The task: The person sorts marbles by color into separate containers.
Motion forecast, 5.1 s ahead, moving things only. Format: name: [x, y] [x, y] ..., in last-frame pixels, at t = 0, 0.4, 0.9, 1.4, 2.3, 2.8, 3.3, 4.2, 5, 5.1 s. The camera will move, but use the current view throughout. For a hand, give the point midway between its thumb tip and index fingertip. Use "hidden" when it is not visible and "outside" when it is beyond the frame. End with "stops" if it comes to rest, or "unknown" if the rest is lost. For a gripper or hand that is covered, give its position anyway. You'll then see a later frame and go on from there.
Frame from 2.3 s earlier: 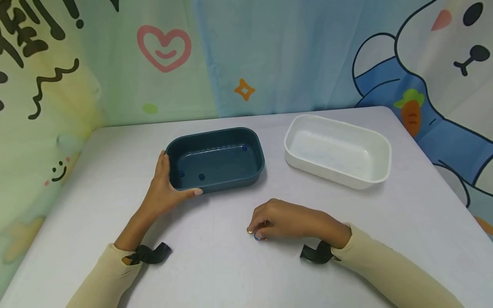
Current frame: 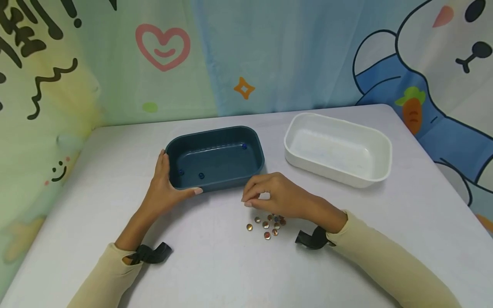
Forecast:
blue glass marble: [244, 202] [242, 185] [241, 167] [234, 153] [229, 135] [231, 128] [230, 128] [197, 170] stops
right hand: [251, 203] [249, 186] [246, 170] [240, 156] [237, 137] [240, 131] [240, 130] [239, 134] [244, 146] [244, 149]

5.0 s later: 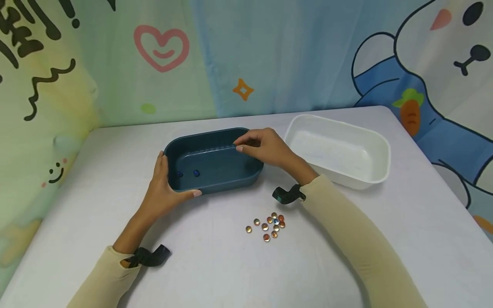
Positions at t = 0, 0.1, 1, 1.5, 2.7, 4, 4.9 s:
blue glass marble: [276, 222] [276, 222] [276, 222] [276, 222] [274, 219] [273, 213] [268, 186]
right hand: [243, 148] [243, 151] [257, 178] [266, 195] [277, 219] [278, 212] [274, 187]

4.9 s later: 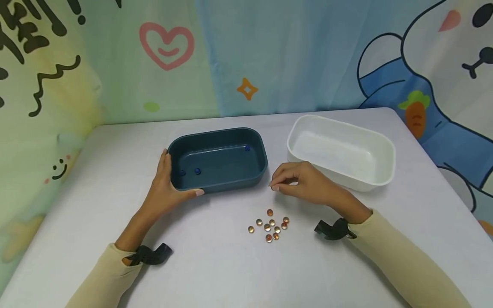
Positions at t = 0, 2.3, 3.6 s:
blue glass marble: [271, 187] [238, 132] [205, 162]
right hand: [278, 187] [245, 133] [246, 128]

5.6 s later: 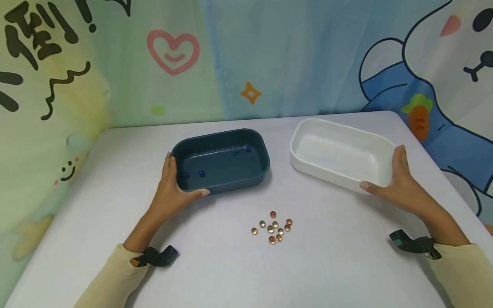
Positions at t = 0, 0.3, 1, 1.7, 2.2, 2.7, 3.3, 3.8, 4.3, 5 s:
white plastic tub: [344, 156] [344, 156] [339, 159] [336, 163] [333, 168] stops
right hand: [383, 164] [381, 165] [380, 170] [377, 174] [374, 178] stops

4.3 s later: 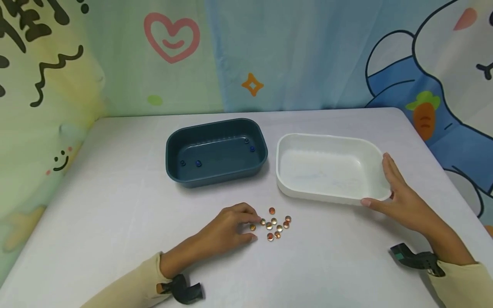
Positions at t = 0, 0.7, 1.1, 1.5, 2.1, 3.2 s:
amber glass marble: [253, 227] [256, 225] [256, 221] [259, 216] [268, 206] [281, 173]
left hand: [265, 227] [264, 224] [262, 220] [264, 216] [272, 205] [284, 172]

